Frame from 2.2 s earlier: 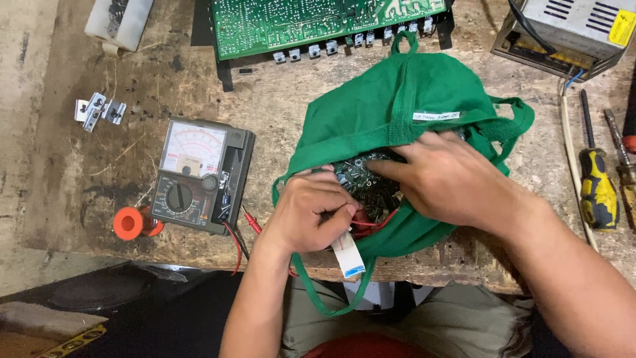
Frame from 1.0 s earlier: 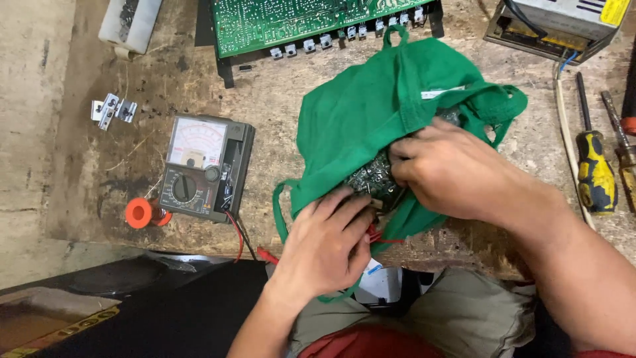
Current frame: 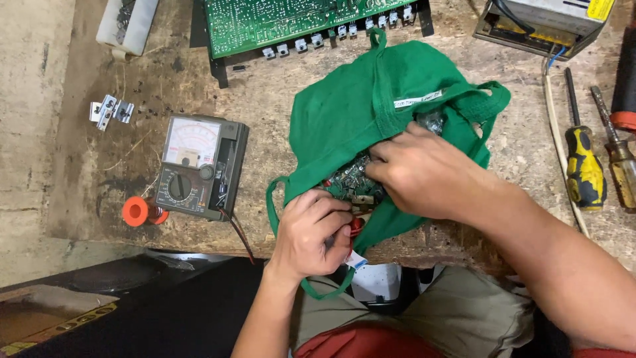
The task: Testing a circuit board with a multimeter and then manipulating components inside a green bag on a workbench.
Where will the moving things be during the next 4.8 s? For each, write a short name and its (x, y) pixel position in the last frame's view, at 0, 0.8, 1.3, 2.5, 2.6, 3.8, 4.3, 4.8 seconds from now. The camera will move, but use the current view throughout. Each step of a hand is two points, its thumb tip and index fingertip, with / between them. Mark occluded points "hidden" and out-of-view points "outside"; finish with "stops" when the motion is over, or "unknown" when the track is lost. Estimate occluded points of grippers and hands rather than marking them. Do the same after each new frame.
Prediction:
green cloth bag: (386, 141) (385, 140) (384, 141) (364, 148) (368, 148) (377, 141) stops
white ribbon cable with blue tip: (355, 261) (354, 259) (353, 259) (337, 256) (348, 247) stops
red wire: (357, 226) (355, 225) (356, 224) (352, 218) (358, 184) stops
left hand: (348, 223)/(350, 221) (344, 222)/(348, 221) (341, 223)/(347, 222) (325, 215)/(333, 196) (322, 200)/(321, 174) (344, 175)/(345, 164) stops
right hand: (387, 177)/(381, 180) (380, 179)/(383, 181) (367, 178)/(380, 181) (357, 169)/(361, 167) (357, 168)/(359, 169) (358, 169)/(355, 175) stops

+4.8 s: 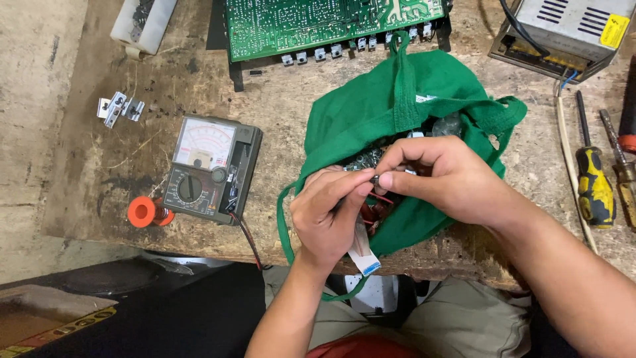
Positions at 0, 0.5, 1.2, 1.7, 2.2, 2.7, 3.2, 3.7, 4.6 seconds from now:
green cloth bag: (402, 151) (403, 151) (400, 156) (399, 152) (405, 157) (417, 156) (418, 160) (416, 162) (399, 154)
small dark electronic component: (376, 179) (375, 180) (384, 163) (382, 162) hidden hidden hidden hidden hidden
small black electronic component: hidden hidden hidden hidden (333, 30) (343, 65) (339, 71) (341, 72) hidden
left hand: (368, 185)/(370, 175) (368, 186)/(369, 176) (256, 154)/(261, 145) (217, 104)/(226, 103) (330, 49)/(323, 24) (335, 71)/(342, 52) (332, 79)/(341, 61) (335, 81)/(341, 60) (256, 113)/(226, 104)
right hand: (381, 180)/(377, 185) (381, 182)/(378, 185) (390, 166)/(391, 167) (387, 166)/(388, 163) (384, 153)/(391, 153) (381, 161)/(394, 163) (382, 162)/(398, 167) (381, 163)/(396, 166) (377, 164)/(388, 161)

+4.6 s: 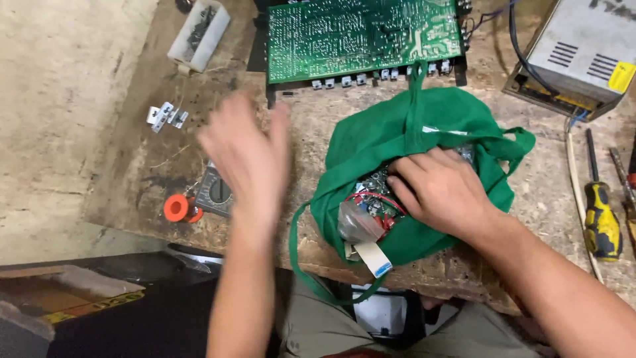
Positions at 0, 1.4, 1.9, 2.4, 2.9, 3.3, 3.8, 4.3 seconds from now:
white ribbon cable with blue tip: (374, 259) (351, 268) (349, 273) (347, 273) (346, 269) stops
red wire: (381, 198) (376, 253) (376, 257) (377, 254) (374, 258) (372, 258) stops
left hand: (288, 123)/(264, 114) (380, 265)/(361, 247) (380, 271)/(360, 253) (375, 266)/(358, 252) (369, 263)/(356, 233) (371, 263)/(352, 232) (369, 263)/(354, 235) (370, 264)/(353, 229)
right hand: (391, 177)/(402, 175) (385, 228)/(404, 227) (398, 217)/(398, 220) (392, 223)/(404, 229) (387, 218)/(369, 210) (389, 221)/(384, 220) (384, 222)/(368, 215) (379, 235)/(363, 235)

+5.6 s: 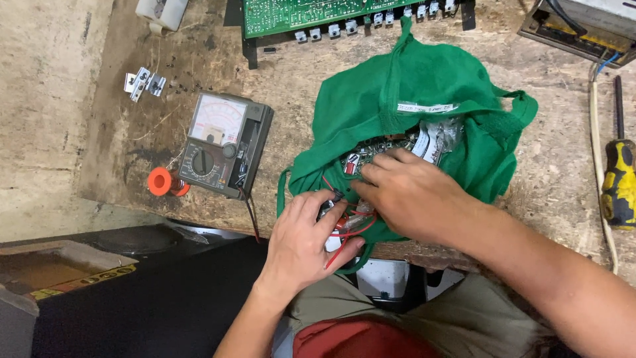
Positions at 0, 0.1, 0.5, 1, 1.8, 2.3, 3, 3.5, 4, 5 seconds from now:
green cloth bag: (407, 141) (408, 141) (407, 141) (408, 142) (400, 136) (397, 135) (393, 137) stops
white ribbon cable with blue tip: (333, 243) (333, 243) (333, 243) (334, 241) (342, 206) (345, 213) stops
red wire: (358, 232) (358, 232) (358, 232) (358, 228) (371, 182) stops
left hand: (361, 238)/(347, 203) (361, 238)/(347, 203) (361, 238)/(348, 203) (364, 240)/(344, 204) (352, 168)/(336, 119) (352, 169)/(349, 130) (354, 168)/(345, 135) (352, 167)/(348, 133) (352, 168)/(347, 141) (351, 168)/(346, 139)
right hand: (369, 194)/(367, 196) (369, 194)/(366, 196) (369, 193)/(368, 195) (361, 194)/(362, 197) (389, 158)/(396, 157) (388, 142)/(381, 136) (381, 140)/(375, 137) (391, 141)/(391, 140) (375, 141)/(378, 139) (389, 147)/(392, 155)

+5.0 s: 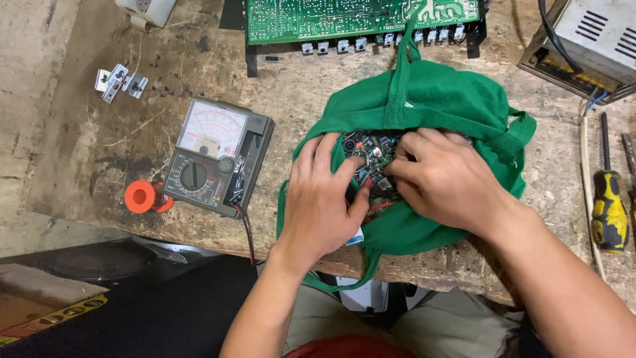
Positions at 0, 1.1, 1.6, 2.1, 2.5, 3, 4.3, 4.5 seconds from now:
green cloth bag: (405, 157) (411, 157) (410, 157) (410, 157) (410, 156) (411, 155) (425, 158) (420, 159)
left hand: (363, 191)/(359, 160) (364, 193)/(358, 167) (365, 194)/(354, 174) (364, 192)/(354, 175) (363, 193)/(354, 175) (365, 188)/(356, 171) (378, 181)/(369, 168) (384, 175)/(369, 161)
right hand: (402, 171)/(405, 179) (407, 175)/(404, 176) (411, 172)/(407, 173) (408, 175)/(399, 175) (409, 176)/(398, 178) (407, 187)/(387, 170) (414, 182)/(396, 171) (415, 182)/(396, 171)

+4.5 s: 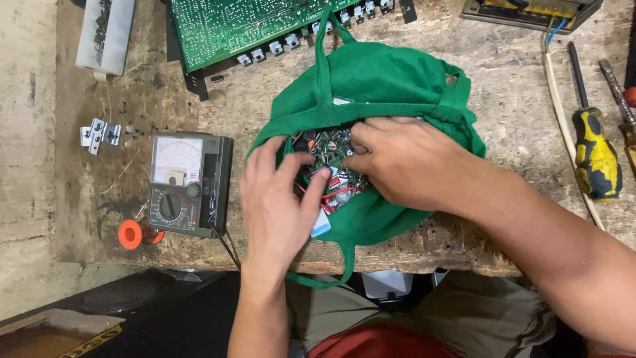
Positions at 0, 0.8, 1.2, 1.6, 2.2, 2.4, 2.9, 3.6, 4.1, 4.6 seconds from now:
green cloth bag: (368, 144) (370, 143) (364, 142) (364, 143) (365, 144) (366, 144) (363, 145) (363, 145) (380, 130) (380, 129)
white ribbon cable with blue tip: (320, 225) (320, 225) (320, 225) (320, 225) (320, 225) (320, 225) (325, 227) (326, 226) (336, 203) (337, 199)
left hand: (324, 172)/(311, 160) (326, 157)/(326, 157) (324, 156)/(323, 156) (325, 156)/(324, 155) (327, 156)/(326, 154) (328, 156)/(327, 154) (309, 188)/(308, 174) (308, 189)/(301, 183) (324, 167)/(342, 124) (322, 169)/(325, 160)
right hand: (366, 169)/(348, 162) (360, 159)/(344, 150) (353, 155)/(331, 146) (352, 160)/(334, 146) (352, 159)/(335, 146) (352, 159)/(335, 146) (351, 163)/(334, 148) (371, 169)/(396, 169) (393, 135)/(372, 118) (408, 136)/(402, 130)

